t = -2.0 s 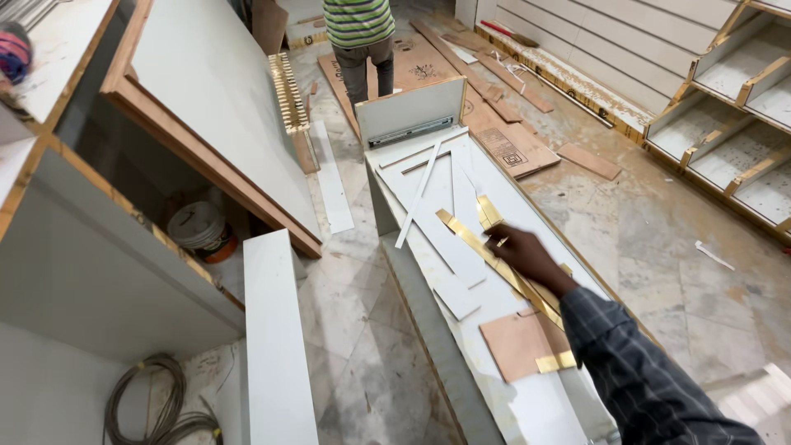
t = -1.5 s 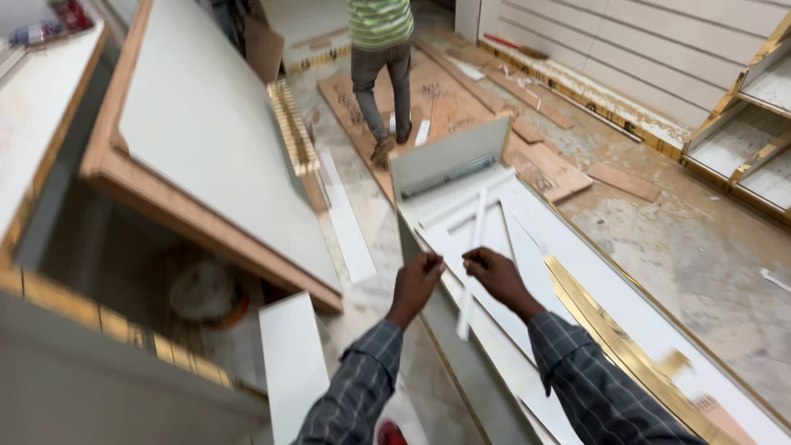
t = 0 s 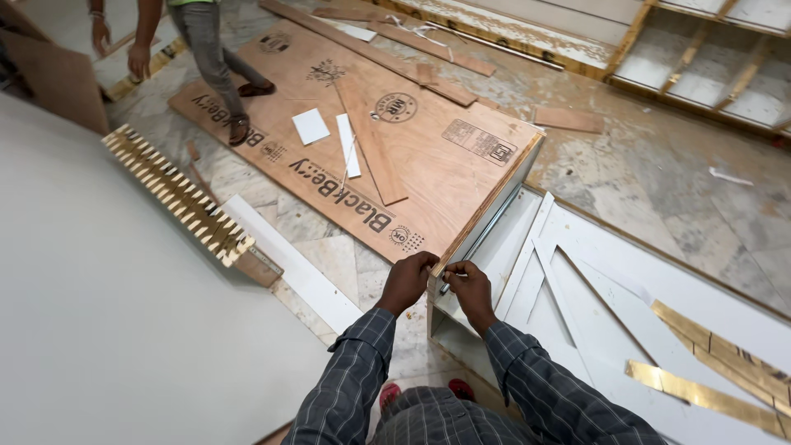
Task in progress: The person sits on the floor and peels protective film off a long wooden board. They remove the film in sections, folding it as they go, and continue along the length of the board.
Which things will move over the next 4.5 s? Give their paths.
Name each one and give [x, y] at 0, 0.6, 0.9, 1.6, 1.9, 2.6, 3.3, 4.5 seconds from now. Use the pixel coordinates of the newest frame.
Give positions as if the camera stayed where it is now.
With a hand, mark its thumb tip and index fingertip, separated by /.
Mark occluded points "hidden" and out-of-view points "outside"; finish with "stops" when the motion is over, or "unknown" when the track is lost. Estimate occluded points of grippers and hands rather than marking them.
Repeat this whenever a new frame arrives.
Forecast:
crumpled wad of masking tape: hidden hidden hidden hidden hidden hidden [397, 228] [230, 177]
left hand: [426, 268]/[435, 262] [437, 264]/[448, 253] [441, 267]/[452, 255] [457, 273]/[458, 271] [463, 273]/[457, 277] [448, 281]/[447, 277] [394, 227]/[392, 229] [230, 180]/[231, 175]
right hand: [448, 275]/[447, 272] [459, 268]/[461, 264] [463, 269]/[465, 268] [461, 277]/[466, 281] [456, 282]/[461, 277] [451, 274]/[447, 260] [428, 278]/[439, 270] [228, 171]/[231, 167]

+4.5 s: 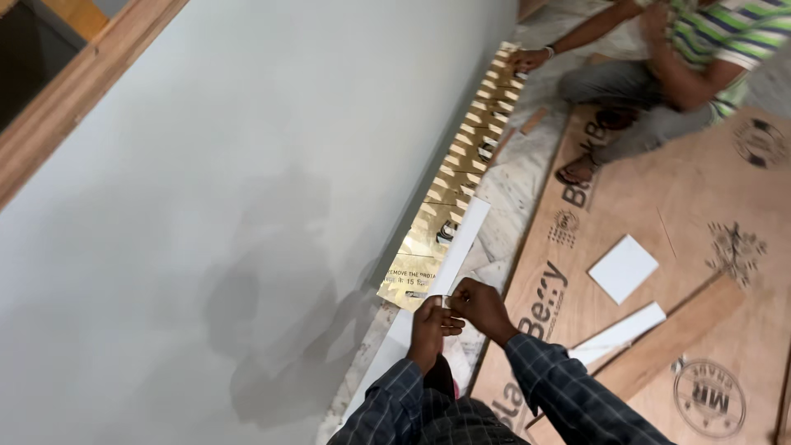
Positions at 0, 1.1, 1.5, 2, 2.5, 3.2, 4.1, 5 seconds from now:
crumpled wad of masking tape: [445, 303] [375, 259] [357, 263] hidden hidden hidden [380, 290] [383, 280]
left hand: [442, 303]/[452, 297] [364, 253]/[375, 263] [352, 263]/[352, 258] [360, 261]/[354, 274] [363, 264]/[362, 274] [360, 271]/[367, 276] [377, 293]/[373, 288] [380, 283]/[381, 279]
right hand: [452, 301]/[461, 301] [383, 244]/[381, 246] [385, 263]/[381, 262] [385, 277]/[381, 275] [385, 273]/[382, 272] [400, 282]/[399, 277] [413, 302]/[401, 303] [396, 263]/[393, 259]

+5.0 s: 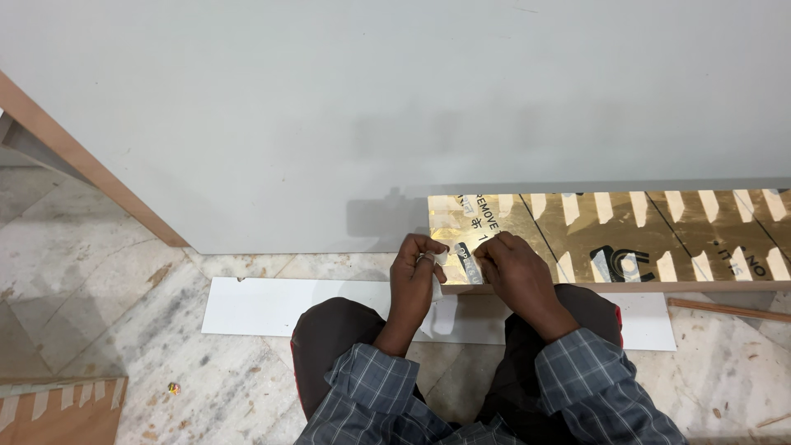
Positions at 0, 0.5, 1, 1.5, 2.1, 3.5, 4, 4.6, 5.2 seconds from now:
crumpled wad of masking tape: [438, 261] [433, 277] [440, 269] [448, 261] [449, 253] [674, 312] [555, 237] [395, 249] [428, 243]
left hand: [429, 259]/[438, 255] [424, 264]/[436, 270] [446, 242]/[457, 249] [441, 240]/[455, 245] [445, 239]/[457, 240] [675, 279]/[705, 278] [551, 211]/[567, 226] [413, 229]/[400, 245] [434, 224]/[429, 215]
right hand: [479, 263]/[481, 254] [479, 267]/[481, 257] [483, 260]/[482, 254] [477, 263]/[484, 258] [487, 289]/[490, 275] [704, 295]/[720, 282] [582, 294]/[588, 243] [489, 258]/[473, 219] [540, 167]/[537, 140]

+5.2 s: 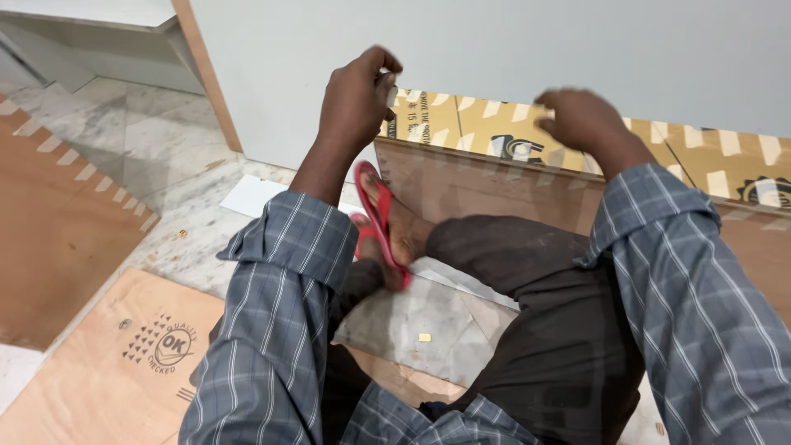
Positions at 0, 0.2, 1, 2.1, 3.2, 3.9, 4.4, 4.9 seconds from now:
crumpled wad of masking tape: [391, 94] [385, 102] hidden hidden hidden [432, 211] [419, 203] [431, 194]
left hand: [396, 73]/[396, 70] [381, 83]/[379, 99] [411, 167]/[418, 195] [424, 155]/[430, 180] [412, 156]/[415, 174] [426, 209]/[432, 195] [430, 202]/[427, 187] [426, 164]/[440, 180]
right hand: [538, 125]/[543, 104] [548, 35]/[553, 11] [449, 138]/[447, 138] [446, 142]/[455, 140] [434, 260]/[438, 254] [446, 192]/[448, 181] [467, 146]/[466, 145] [467, 146]/[465, 146]

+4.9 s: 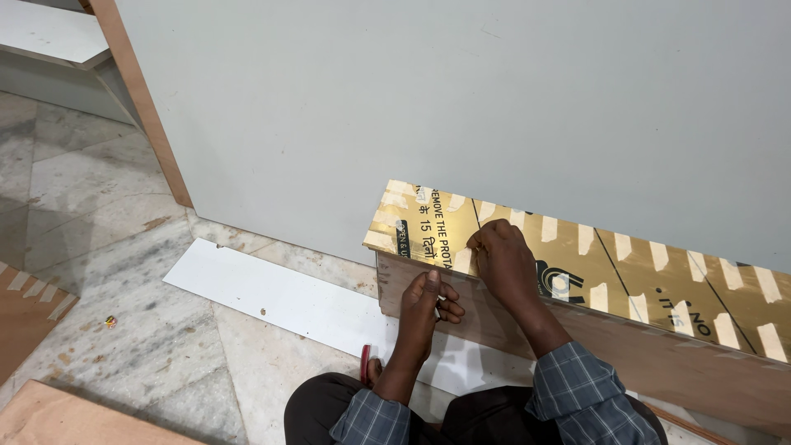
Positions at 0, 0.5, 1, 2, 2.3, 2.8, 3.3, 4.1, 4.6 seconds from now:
crumpled wad of masking tape: [436, 303] [451, 294] [447, 290] [437, 295] [444, 309] [468, 326] [476, 324] [473, 281] [467, 233]
masking tape strip: [462, 260] [462, 260] [474, 264] [435, 374] [457, 319] [474, 332] hidden hidden hidden
left hand: [433, 272]/[446, 287] [440, 274]/[446, 275] [448, 278]/[444, 273] [439, 287]/[443, 277] [446, 297]/[459, 296] [471, 329]/[470, 284] [483, 335]/[475, 317] [478, 288]/[481, 271] [478, 234]/[476, 226]
right hand: [479, 248]/[476, 249] [472, 254]/[475, 251] [477, 247]/[475, 248] [449, 370]/[450, 370] [473, 310]/[465, 306] [475, 303]/[467, 302] [514, 270]/[508, 262] [511, 262]/[505, 262] [506, 264]/[501, 262]

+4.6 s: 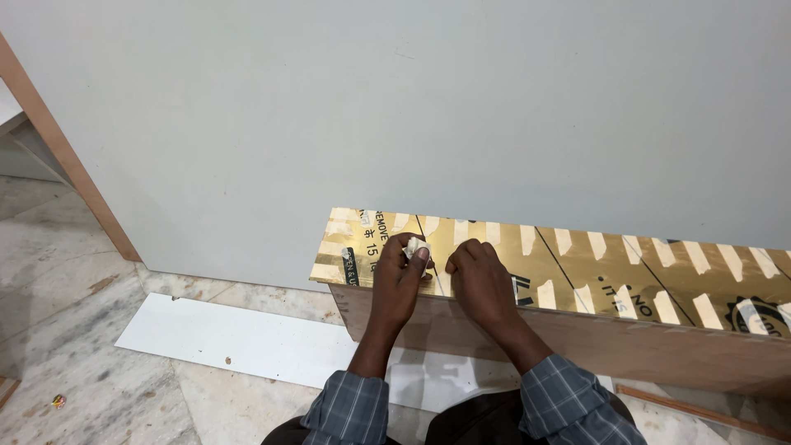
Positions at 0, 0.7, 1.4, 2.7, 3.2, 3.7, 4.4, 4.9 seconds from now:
crumpled wad of masking tape: [415, 248] [426, 252] [429, 260] [445, 248] [449, 251] [454, 255] [457, 258] hidden
masking tape strip: [446, 282] [446, 290] [435, 333] hidden hidden hidden hidden hidden
masking tape strip: [483, 286] [483, 286] [483, 286] [483, 286] [483, 286] [483, 286] [485, 296] [472, 369]
left hand: [425, 248]/[423, 240] [437, 253]/[440, 242] [425, 252]/[442, 249] [457, 253]/[455, 242] [451, 244]/[451, 266] [463, 254]/[470, 242] [456, 244]/[467, 254] [461, 251]/[465, 263]
right hand: [459, 271]/[455, 271] [454, 297]/[457, 294] [451, 304]/[442, 309] [494, 281]/[494, 271] [496, 280]/[495, 275] [491, 283]/[496, 279] [479, 311]/[481, 287] [454, 422]/[464, 411]

